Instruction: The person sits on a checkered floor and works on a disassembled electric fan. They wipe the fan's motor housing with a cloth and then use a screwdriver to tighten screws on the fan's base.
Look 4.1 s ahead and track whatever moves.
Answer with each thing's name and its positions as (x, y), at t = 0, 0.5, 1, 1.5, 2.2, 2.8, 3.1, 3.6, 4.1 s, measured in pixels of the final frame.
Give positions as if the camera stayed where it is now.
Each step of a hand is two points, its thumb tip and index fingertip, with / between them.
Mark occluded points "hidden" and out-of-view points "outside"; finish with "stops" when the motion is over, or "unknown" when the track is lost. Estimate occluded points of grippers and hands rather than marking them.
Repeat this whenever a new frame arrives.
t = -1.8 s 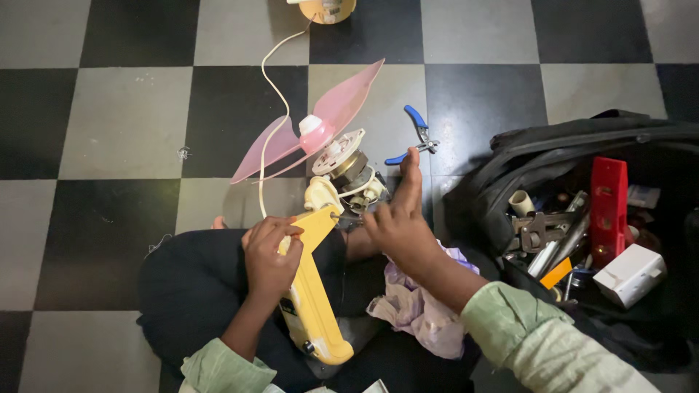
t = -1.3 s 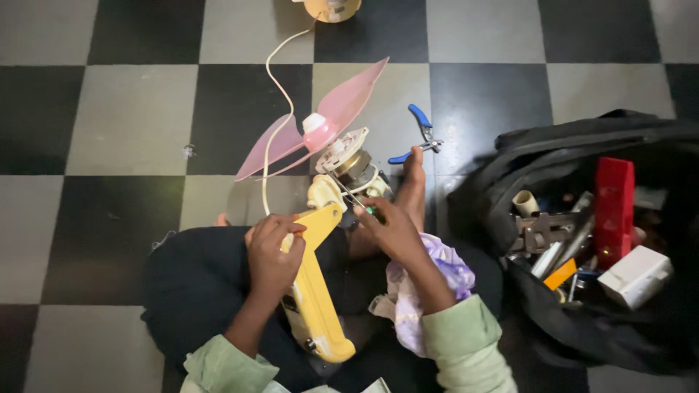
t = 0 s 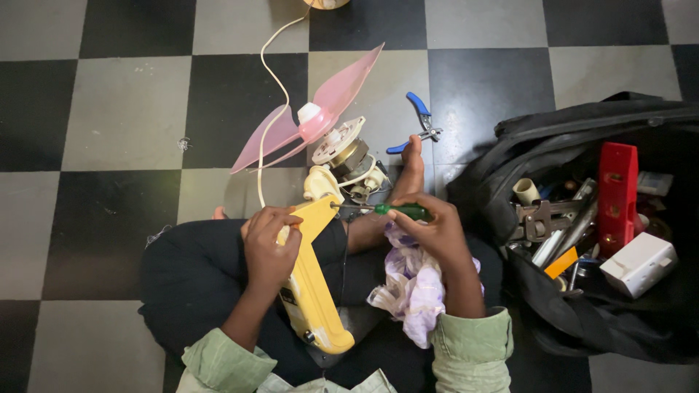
right hand: (392, 217)/(396, 206) (406, 197)/(409, 198) (409, 191)/(408, 184) (394, 208)/(395, 198) (387, 214)/(393, 187) (394, 208)/(404, 202) (389, 219)/(387, 197) (386, 216)/(394, 204) (383, 215)/(389, 202)

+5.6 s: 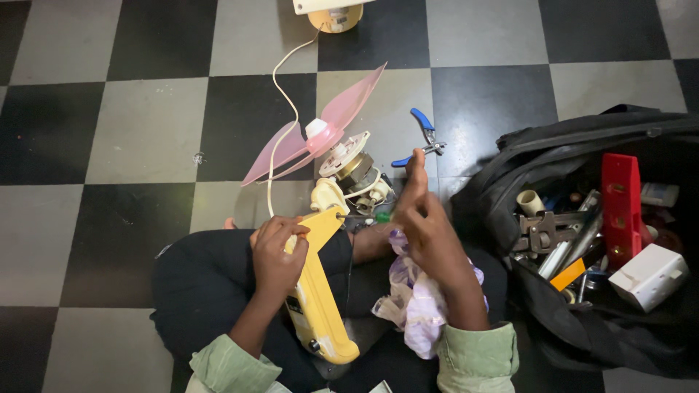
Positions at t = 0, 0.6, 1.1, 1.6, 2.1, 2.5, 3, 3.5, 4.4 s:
green-handled screwdriver: (381, 217) (368, 221) (380, 219) (382, 220) (387, 223) (386, 223) (389, 228) (390, 228) (383, 223)
left hand: (301, 238)/(304, 232) (301, 237)/(304, 233) (301, 238)/(303, 233) (303, 238)/(304, 233) (302, 238)/(304, 234) (302, 239)/(304, 233) (303, 239)/(306, 233) (304, 238)/(306, 232) (268, 231)/(257, 220)
right hand: (400, 231)/(397, 216) (395, 231)/(382, 220) (394, 238)/(392, 220) (398, 234)/(398, 225) (394, 230)/(399, 218) (396, 229)/(401, 219) (395, 230)/(402, 222) (396, 237)/(401, 227) (393, 236)/(394, 227)

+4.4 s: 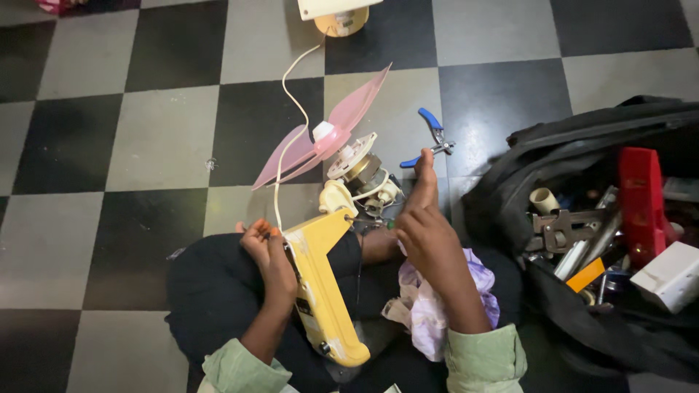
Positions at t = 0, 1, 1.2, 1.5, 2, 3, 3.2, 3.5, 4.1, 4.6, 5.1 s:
green-handled screwdriver: (388, 224) (407, 215) (399, 220) (395, 219) (395, 220) (395, 221) (396, 221) (395, 220) (385, 244) (382, 252) (389, 249)
left hand: (275, 233)/(265, 222) (287, 228)/(284, 221) (289, 228)/(285, 220) (288, 229)/(284, 220) (287, 229)/(284, 220) (289, 229)/(286, 220) (289, 230)/(286, 221) (290, 230)/(287, 221) (288, 229)/(285, 221) (287, 230)/(283, 221) (312, 236)/(288, 223)
right hand: (398, 237)/(399, 228) (414, 219)/(427, 206) (404, 222)/(417, 211) (398, 224)/(410, 213) (398, 222)/(410, 213) (399, 222)/(412, 211) (399, 221)/(412, 210) (399, 221)/(411, 209) (382, 254)/(392, 247) (384, 263)/(393, 255) (391, 259)/(400, 249)

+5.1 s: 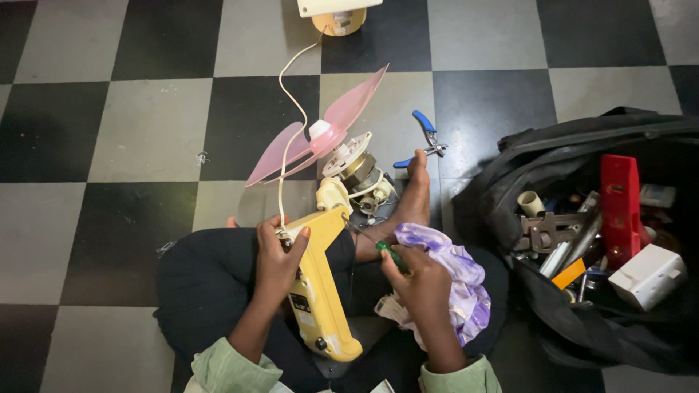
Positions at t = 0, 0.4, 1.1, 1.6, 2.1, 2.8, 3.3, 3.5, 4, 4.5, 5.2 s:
green-handled screwdriver: (382, 247) (389, 234) (393, 216) (391, 213) (392, 219) (385, 230) (387, 228) (380, 228) (378, 230) (374, 231) (382, 240)
right hand: (384, 257)/(392, 247) (393, 241)/(401, 229) (403, 217)/(410, 208) (403, 217)/(404, 206) (412, 233)/(403, 218) (384, 235)/(389, 228) (385, 232)/(391, 217) (381, 231)/(393, 230) (381, 234)/(393, 236) (378, 237)/(387, 234) (377, 246)/(386, 230)

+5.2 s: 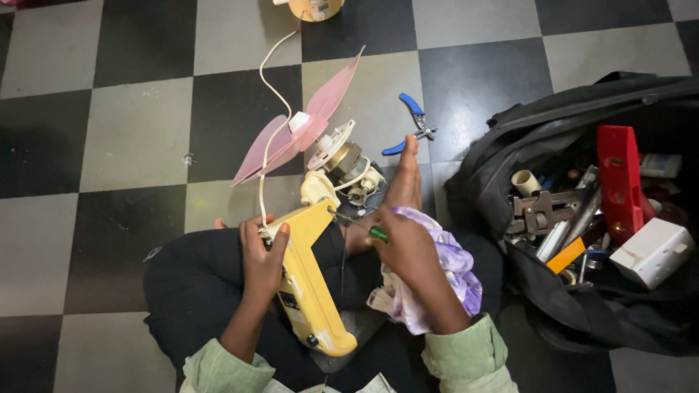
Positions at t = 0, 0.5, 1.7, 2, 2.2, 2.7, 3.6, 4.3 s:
green-handled screwdriver: (375, 231) (374, 232) (380, 217) (361, 219) (375, 218) (376, 224) (386, 212) (375, 218)
right hand: (369, 238)/(378, 220) (365, 240)/(377, 228) (380, 224)/(384, 215) (372, 226)/(388, 220) (377, 225)/(378, 215) (375, 230)/(384, 224) (394, 224)/(394, 209) (381, 223)/(380, 215)

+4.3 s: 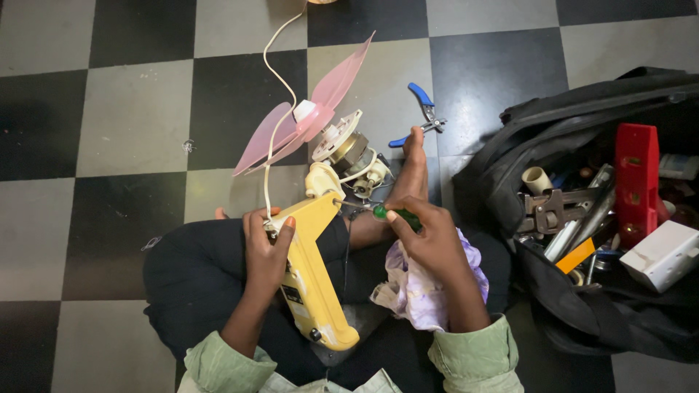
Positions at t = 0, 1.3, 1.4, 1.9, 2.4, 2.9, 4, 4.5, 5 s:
right hand: (389, 217)/(388, 208) (405, 224)/(390, 213) (399, 228)/(385, 198) (382, 225)/(382, 215) (382, 226)/(384, 214) (383, 227)/(383, 216) (383, 226)/(384, 215) (383, 229)/(389, 232) (379, 225)/(384, 219)

